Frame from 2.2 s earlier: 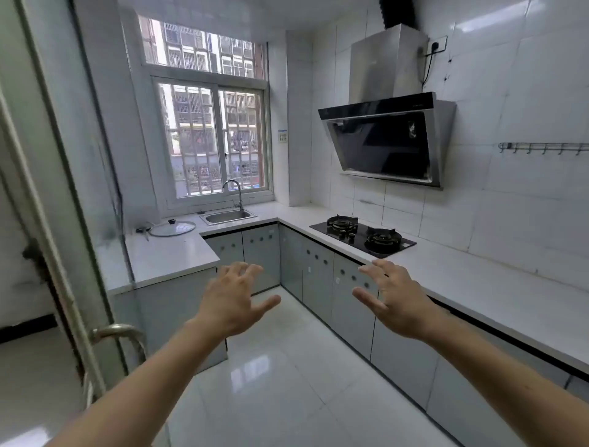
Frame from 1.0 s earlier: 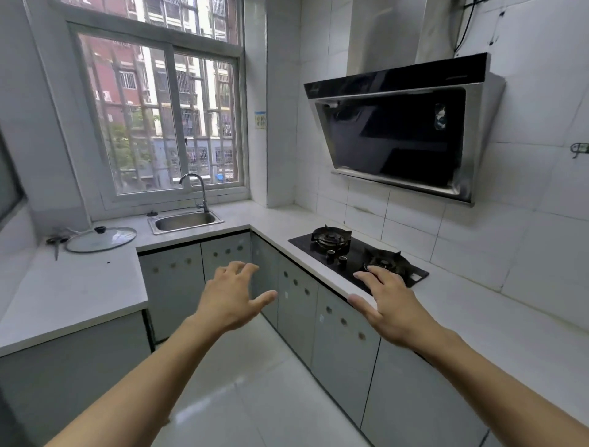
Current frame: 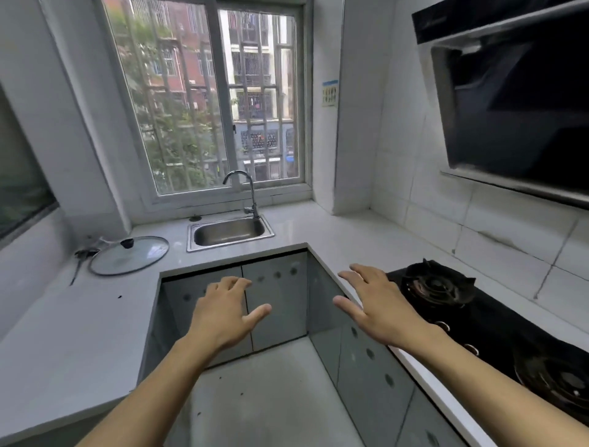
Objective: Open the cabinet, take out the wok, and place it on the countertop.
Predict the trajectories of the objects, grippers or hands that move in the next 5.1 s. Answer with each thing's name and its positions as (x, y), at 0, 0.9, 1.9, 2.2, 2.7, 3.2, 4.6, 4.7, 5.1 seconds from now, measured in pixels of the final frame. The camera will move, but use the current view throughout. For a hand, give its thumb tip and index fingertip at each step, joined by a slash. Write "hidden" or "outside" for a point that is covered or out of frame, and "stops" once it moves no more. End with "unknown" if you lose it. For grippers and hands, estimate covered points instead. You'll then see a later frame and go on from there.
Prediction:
grey cabinet door with black frame: hidden (171, 379) (171, 379) (171, 379) (171, 379) (171, 379) (159, 404) (162, 402) (163, 394)
left hand: (269, 305)/(252, 282) (240, 230)/(225, 227) (154, 237)/(136, 244) (139, 259)/(119, 269) (156, 278)/(142, 294) (152, 311)/(159, 312) (149, 341)/(150, 337) (151, 339)/(153, 336) (161, 321)/(167, 327)
right hand: (335, 298)/(339, 270) (268, 213)/(270, 210) (176, 218)/(167, 222) (156, 244)/(145, 245) (155, 268)/(142, 272) (157, 292)/(141, 295) (155, 302)/(144, 305) (154, 302)/(143, 304) (160, 300)/(139, 300)

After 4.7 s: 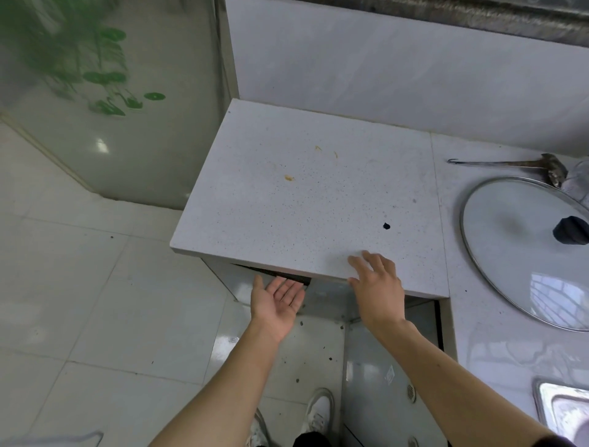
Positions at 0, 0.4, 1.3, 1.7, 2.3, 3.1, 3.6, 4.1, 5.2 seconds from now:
grey cabinet door with black frame: (248, 286) (248, 289) (208, 296) (189, 323) (187, 334) stops
grey cabinet door with black frame: (331, 300) (331, 300) (331, 300) (331, 300) (331, 300) (331, 300) (331, 300) (348, 298) (353, 318)
left hand: (264, 273)/(289, 276) (285, 289)/(283, 300) (220, 360)/(202, 309) (165, 367)/(162, 311) (207, 321)/(200, 279) (256, 281)/(269, 262) (244, 281)/(267, 265) (241, 283)/(271, 262) (242, 285)/(271, 263)
right hand: (355, 282)/(354, 262) (353, 294)/(356, 255) (298, 315)/(302, 275) (275, 322)/(284, 284) (307, 323)/(321, 283) (338, 327)/(359, 305) (341, 326)/(320, 323) (355, 293)/(324, 285) (323, 318)/(324, 335)

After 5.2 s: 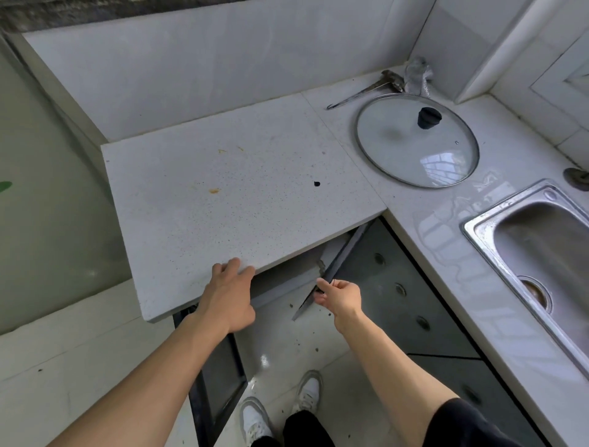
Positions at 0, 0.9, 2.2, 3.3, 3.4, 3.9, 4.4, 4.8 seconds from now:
grey cabinet door with black frame: (333, 269) (347, 281) (374, 278) (378, 265) stops
left hand: (241, 304)/(252, 270) (245, 303)/(254, 267) (247, 305)/(253, 263) (281, 339)/(261, 312) (288, 344)/(268, 319) (272, 326)/(254, 308) (260, 303)/(245, 291) (256, 282)/(243, 268)
right hand: (317, 283)/(327, 294) (371, 310)/(371, 283) (401, 300)/(415, 288) (345, 298)/(344, 270) (350, 297)/(347, 270) (332, 290)/(329, 268) (305, 282)/(302, 262) (291, 268)/(289, 252)

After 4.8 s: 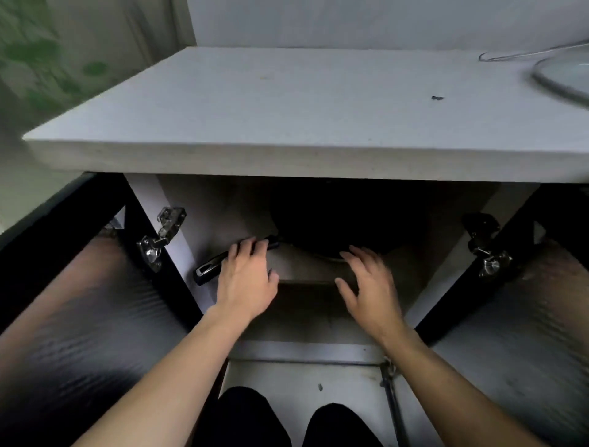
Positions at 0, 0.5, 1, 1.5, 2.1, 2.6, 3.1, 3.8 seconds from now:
black wok with long handle: (342, 212) (342, 212) (350, 249) (350, 227) hidden hidden hidden hidden
left hand: (272, 271)/(263, 242) (255, 276)/(266, 254) (268, 296)/(271, 281) (251, 316)/(251, 299) outside/(149, 402) unknown
right hand: (338, 280)/(343, 252) (344, 282)/(351, 262) (354, 300)/(362, 290) (356, 320)/(366, 305) (445, 421)/(474, 368) unknown

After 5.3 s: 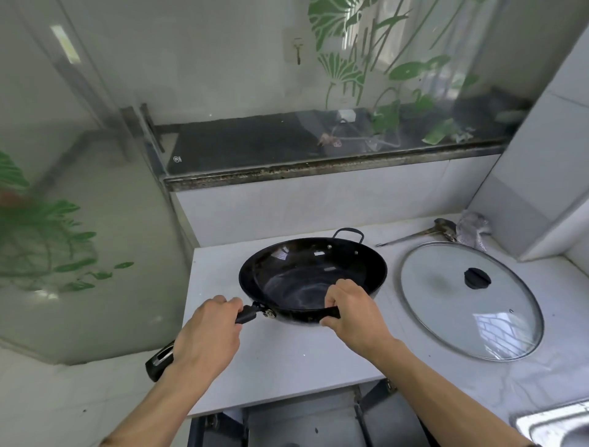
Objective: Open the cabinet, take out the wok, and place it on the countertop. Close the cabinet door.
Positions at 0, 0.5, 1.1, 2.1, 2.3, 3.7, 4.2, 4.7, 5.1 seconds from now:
black wok with long handle: (313, 277) (307, 266) (304, 268) (304, 277) stops
grey cabinet door with black frame: (216, 433) (216, 433) (216, 433) (216, 433) (216, 433) outside outside (256, 439) (255, 423)
left hand: (238, 316)/(239, 309) (234, 299)/(237, 294) (233, 325)/(234, 314) (233, 361)/(231, 337) (229, 385)/(221, 364) outside outside (249, 444)/(270, 446) (248, 419)/(275, 421)
right hand: (321, 319)/(330, 310) (314, 307)/(322, 298) (307, 322)/(317, 318) (322, 347)/(318, 325) (329, 365)/(324, 340) outside/(312, 415) (333, 420)/(329, 377) (350, 415)/(331, 381) (357, 421)/(327, 378)

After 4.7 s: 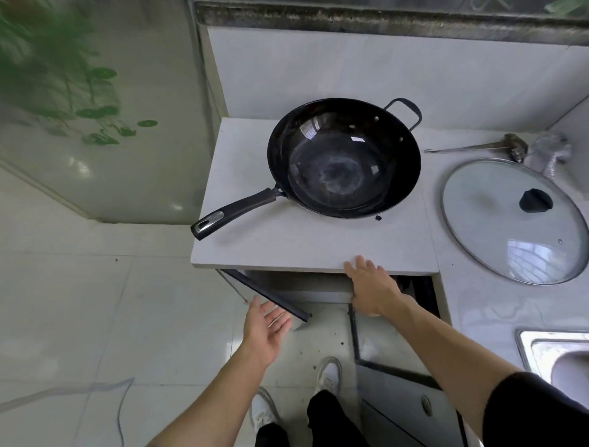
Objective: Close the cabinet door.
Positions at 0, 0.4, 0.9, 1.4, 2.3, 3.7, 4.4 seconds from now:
grey cabinet door with black frame: (265, 300) (266, 288) (269, 283) (276, 286) stops
grey cabinet door with black frame: (394, 336) (394, 336) (394, 336) (394, 336) (398, 329) (392, 326) (362, 301)
left hand: (262, 297)/(280, 304) (263, 278)/(287, 286) (263, 265)/(290, 270) (296, 277)/(299, 280) (277, 287)/(279, 264) (272, 293)/(281, 263) (277, 294)/(281, 262)
right hand: (360, 295)/(347, 264) (366, 300)/(345, 261) (369, 300)/(346, 261) (370, 299)/(347, 258) (407, 389)/(436, 352) (436, 349)/(414, 370) (393, 307)/(357, 312)

